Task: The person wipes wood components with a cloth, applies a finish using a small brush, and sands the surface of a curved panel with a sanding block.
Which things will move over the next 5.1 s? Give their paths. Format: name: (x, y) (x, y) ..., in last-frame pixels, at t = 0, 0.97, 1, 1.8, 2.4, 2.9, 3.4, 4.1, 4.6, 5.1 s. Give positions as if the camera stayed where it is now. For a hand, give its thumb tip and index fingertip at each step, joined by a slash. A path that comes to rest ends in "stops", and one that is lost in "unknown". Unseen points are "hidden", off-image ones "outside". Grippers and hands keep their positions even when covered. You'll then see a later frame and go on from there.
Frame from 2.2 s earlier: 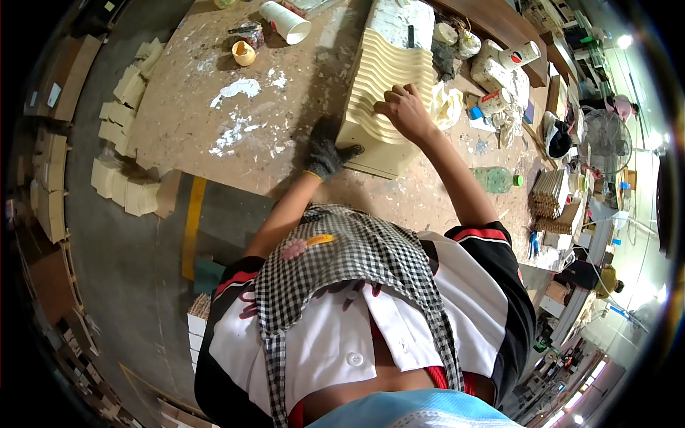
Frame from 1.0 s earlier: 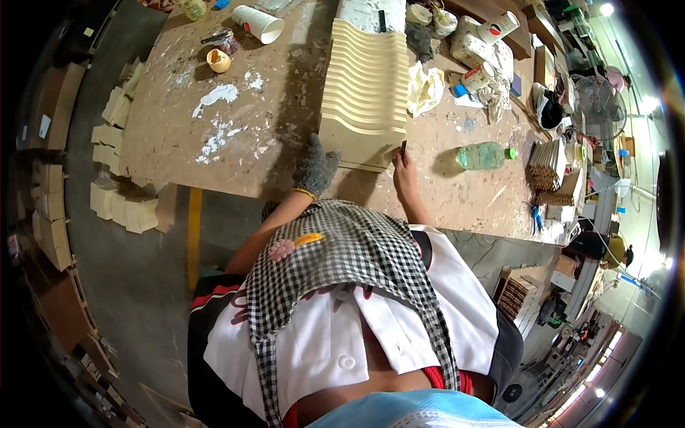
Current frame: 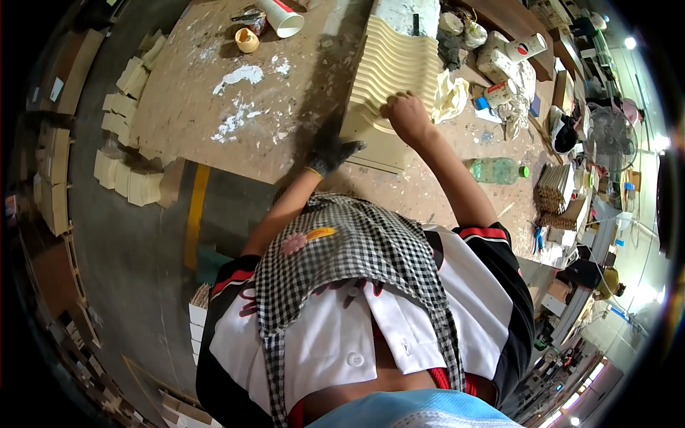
small flat metal blade: (379, 91) (404, 69) (408, 68) (429, 97) (429, 99) (410, 104) (428, 106) (427, 108) stops
left hand: (362, 143)/(347, 114) (365, 145)/(351, 120) (366, 145)/(352, 120) (358, 144)/(346, 120) (359, 145)/(348, 125) (361, 149)/(348, 131) (360, 144)/(349, 124) (364, 147)/(349, 129) unknown
right hand: (388, 110)/(388, 114) (411, 64)/(410, 69) (412, 65)/(412, 69) (439, 94)/(433, 95) (439, 97)/(433, 95) (419, 101)/(413, 102) (427, 109)/(427, 101) (430, 112)/(430, 107) stops

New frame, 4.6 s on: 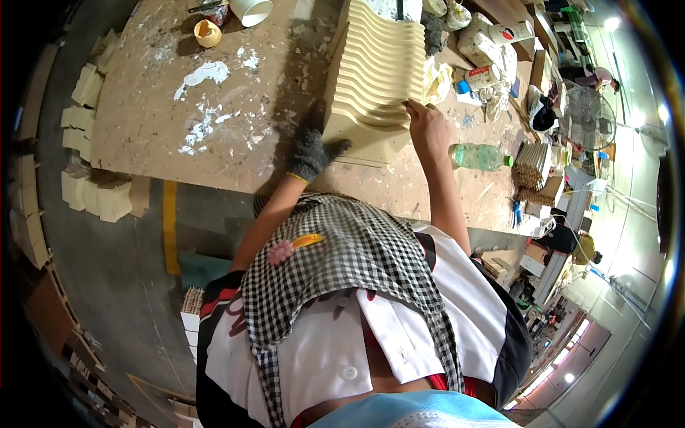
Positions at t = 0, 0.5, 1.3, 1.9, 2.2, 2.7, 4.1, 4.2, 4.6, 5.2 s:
small flat metal blade: (407, 104) (411, 103) (409, 106) (409, 109) (394, 109) (385, 99) (413, 105) (406, 106) (409, 108) (411, 103)
right hand: (411, 109)/(410, 100) (414, 109)/(414, 103) (417, 114)/(409, 103) (412, 117)/(410, 110) (401, 108)/(396, 106) (391, 97)/(389, 99) (417, 110)/(417, 102) (412, 111)/(411, 103) (415, 113)/(415, 104) (414, 106)/(415, 97)

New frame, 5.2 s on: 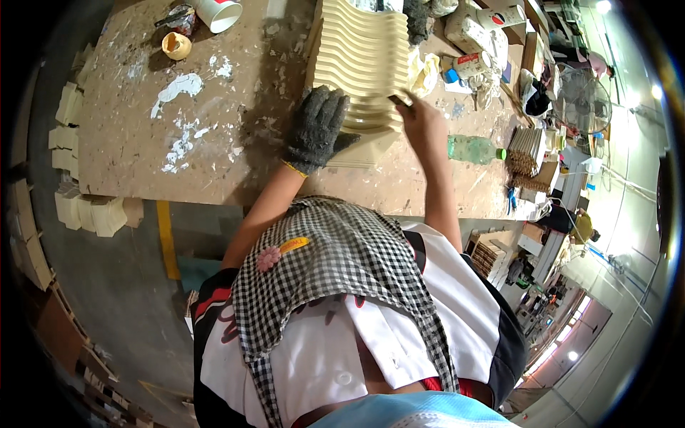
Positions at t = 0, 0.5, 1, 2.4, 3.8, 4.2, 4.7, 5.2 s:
small flat metal blade: (397, 101) (416, 54) (400, 51) (459, 91) (410, 129) (414, 139) (432, 154) (432, 154)
left hand: (357, 136)/(346, 98) (358, 138)/(348, 98) (352, 136)/(342, 97) (348, 141)/(343, 101) (324, 132)/(311, 113) (256, 101)/(262, 103) (269, 95)/(272, 85) (292, 55)/(290, 46)
right hand: (400, 105)/(401, 94) (420, 53)/(412, 52) (399, 47)/(392, 44) (449, 92)/(448, 90) (393, 129)/(394, 127) (415, 132)/(420, 128) (414, 105)/(392, 84) (413, 73)/(388, 67)

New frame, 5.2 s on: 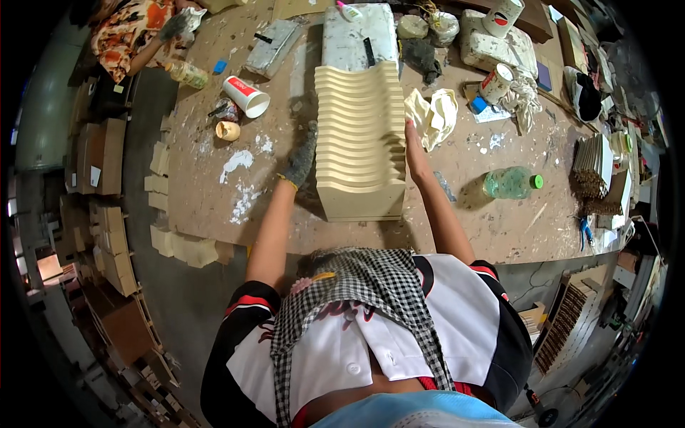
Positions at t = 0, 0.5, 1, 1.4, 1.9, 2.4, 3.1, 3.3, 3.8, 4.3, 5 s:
cream wiping cloth: (431, 117) (431, 117) (431, 117) (431, 117) (431, 115) (339, 129) (415, 107) (433, 128) (434, 139) stops
left hand: (312, 127)/(315, 118) (334, 92)/(329, 95) (327, 96)/(328, 96) (310, 136)/(324, 128) (316, 166)/(311, 150) (343, 188)/(346, 177) (353, 181)/(353, 179) (320, 164)/(313, 150) (252, 118)/(220, 122) (238, 102)/(220, 91) (223, 102)/(210, 100)
right hand: (413, 115)/(403, 115) (411, 92)/(398, 93) (410, 90)/(393, 105) (416, 129)/(406, 125) (431, 126)/(436, 109) (326, 139)/(320, 119) (431, 123)/(428, 117) (436, 137)/(441, 123) (450, 176)/(452, 164) (448, 173)/(449, 161) (409, 89)/(407, 84)

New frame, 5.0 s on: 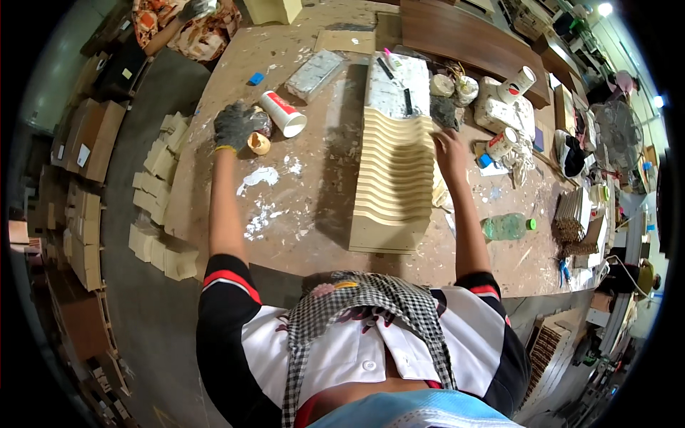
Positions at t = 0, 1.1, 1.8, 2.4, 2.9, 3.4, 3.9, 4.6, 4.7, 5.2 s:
small flat metal blade: (451, 224) (447, 216) (307, 258) (305, 258) (305, 256) (305, 254) (305, 259) (307, 260) (307, 256) (304, 253)
left hand: (256, 113)/(240, 107) (302, 262)/(310, 262) (305, 271)/(305, 269) (303, 277)/(305, 266) (302, 275)/(303, 267) (301, 271)/(302, 268) (301, 273)/(303, 267) (303, 269)/(304, 267) (304, 269)/(305, 266) (306, 275)/(306, 268)
right hand: (435, 140)/(434, 135) (445, 226)/(443, 219) (323, 263)/(321, 257) (320, 258)/(316, 250) (321, 257)/(318, 249) (324, 257)/(321, 251) (323, 262)/(319, 255) (324, 263)/(322, 259) (321, 258)/(320, 254) (324, 257)/(320, 248)

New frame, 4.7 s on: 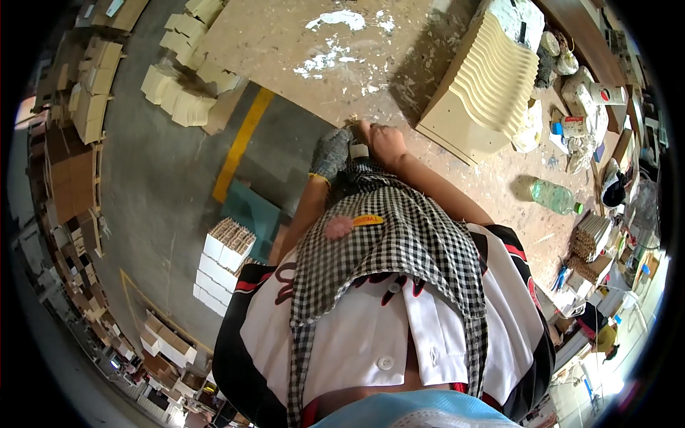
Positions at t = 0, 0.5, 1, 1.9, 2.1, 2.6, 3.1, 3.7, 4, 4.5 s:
small flat metal blade: (356, 124) (355, 119) (359, 130) (365, 127) (365, 126) (362, 133) (368, 132) (366, 128) (357, 127) (362, 132)
small brush stick: (350, 123) (350, 125) (354, 126) stops
left hand: (347, 137)/(348, 136) (348, 145)/(350, 137) (347, 138)/(339, 136) (357, 149)/(341, 132) (358, 146)/(343, 132) (354, 146)/(349, 148) (361, 148)/(356, 146) stops
right hand: (369, 133)/(370, 128) (373, 133)/(372, 121) (373, 144)/(375, 137) (376, 144)/(374, 127) (376, 143)/(375, 127) (376, 145)/(377, 140) (381, 145)/(382, 136) (379, 145)/(380, 134) (375, 141)/(373, 132) (375, 146)/(376, 137)

